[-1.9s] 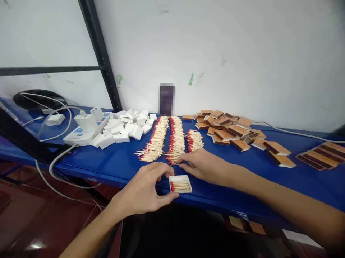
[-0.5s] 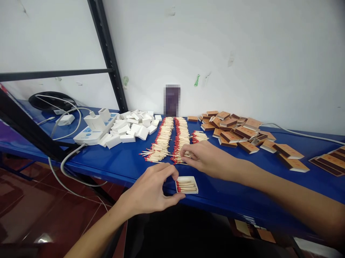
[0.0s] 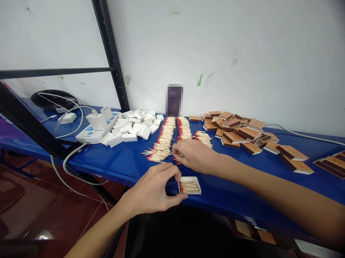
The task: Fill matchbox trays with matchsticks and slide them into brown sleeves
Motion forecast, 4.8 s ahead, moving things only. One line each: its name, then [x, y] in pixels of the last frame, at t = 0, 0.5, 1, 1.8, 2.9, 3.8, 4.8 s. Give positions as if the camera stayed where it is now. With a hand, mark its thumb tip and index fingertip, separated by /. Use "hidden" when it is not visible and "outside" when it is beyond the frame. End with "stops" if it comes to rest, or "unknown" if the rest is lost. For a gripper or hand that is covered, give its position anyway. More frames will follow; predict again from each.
red-tipped matchstick: hidden hidden [187, 150] [187, 163] [185, 169] [187, 177] hidden
left hand: [184, 194]/[177, 184] [185, 195]/[178, 185] [184, 195]/[177, 185] [184, 190]/[184, 173] [182, 196]/[176, 183] [185, 195]/[184, 180] [183, 194]/[182, 178]
right hand: [176, 155]/[177, 157] [176, 153]/[176, 157] [182, 153]/[184, 159] [189, 165]/[187, 164] [190, 168]/[189, 170] [192, 180]/[195, 181] [190, 169]/[190, 172]

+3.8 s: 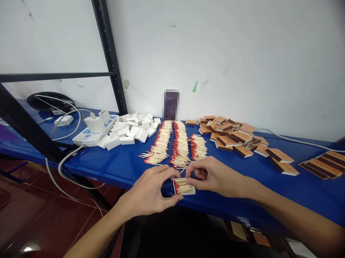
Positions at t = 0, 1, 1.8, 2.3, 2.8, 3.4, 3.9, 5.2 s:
left hand: [181, 197]/[180, 182] [179, 196]/[177, 180] [179, 193]/[178, 175] [181, 192]/[184, 185] [180, 192]/[185, 184] [180, 193]/[179, 187] [180, 194]/[179, 186] [179, 195]/[192, 188]
right hand: [187, 181]/[190, 183] [185, 171]/[186, 174] [187, 177]/[189, 179] [185, 180]/[190, 184] [189, 176]/[191, 181] [185, 169]/[183, 172] stops

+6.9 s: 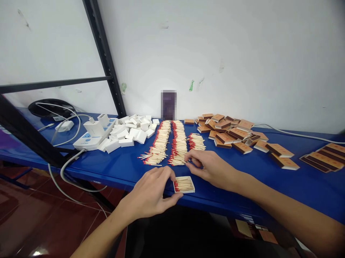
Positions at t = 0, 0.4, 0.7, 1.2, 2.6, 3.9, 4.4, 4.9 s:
left hand: [179, 194]/[173, 184] [179, 194]/[166, 190] [179, 195]/[171, 190] [178, 195]/[168, 189] [176, 195]/[175, 185] [177, 195]/[175, 185] [178, 190]/[175, 179] [178, 189]/[177, 181]
right hand: [187, 165]/[187, 166] [180, 165]/[179, 166] [182, 165]/[180, 167] [183, 168]/[182, 170] [183, 168]/[179, 168] [188, 170]/[189, 172] [189, 169]/[192, 173] [184, 181]/[189, 182]

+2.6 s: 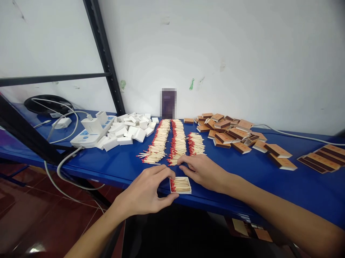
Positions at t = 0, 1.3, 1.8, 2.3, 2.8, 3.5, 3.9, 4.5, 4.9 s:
right hand: [181, 166]/[178, 167] [187, 168]/[187, 171] [188, 168]/[191, 172] [183, 179]/[187, 181] [186, 177]/[190, 182] [185, 163]/[183, 164] [182, 164]/[180, 167] [184, 169]/[185, 171] [184, 167]/[188, 171]

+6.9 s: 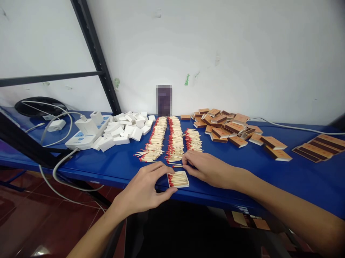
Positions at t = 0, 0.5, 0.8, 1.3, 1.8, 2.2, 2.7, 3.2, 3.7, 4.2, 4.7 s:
left hand: [173, 187]/[175, 177] [174, 186]/[174, 170] [175, 187]/[177, 177] [174, 186]/[176, 170] [174, 186]/[175, 177] [174, 188]/[174, 180] [173, 190]/[174, 180] [173, 189]/[171, 180] [173, 189]/[173, 178] stops
right hand: [185, 166]/[188, 170] [184, 175]/[188, 177] [180, 164]/[180, 166] [181, 163]/[185, 168] [183, 161]/[184, 162] [180, 162]/[180, 164] [180, 163]/[178, 164] [182, 166]/[183, 167] [182, 169]/[184, 170] [183, 169]/[184, 171] [186, 169]/[188, 171]

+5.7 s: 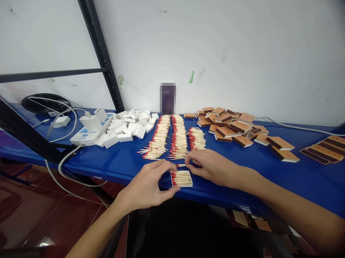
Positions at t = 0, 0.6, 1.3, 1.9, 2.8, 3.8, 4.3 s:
brown matchbox sleeve: [286, 155] [286, 155] [286, 155] [285, 153] [190, 183] outside [342, 139]
red-tipped matchstick: [182, 165] [184, 162] [181, 172] hidden hidden hidden hidden
left hand: [177, 186]/[176, 175] [177, 187]/[181, 169] [179, 188]/[184, 177] [177, 185]/[180, 168] [181, 192]/[182, 170] [177, 187]/[181, 174] [176, 186]/[181, 176]
right hand: [188, 166]/[189, 168] [192, 166]/[194, 169] [185, 176]/[191, 180] [280, 154]/[289, 160] [194, 194]/[191, 183] outside [320, 151]/[326, 145]

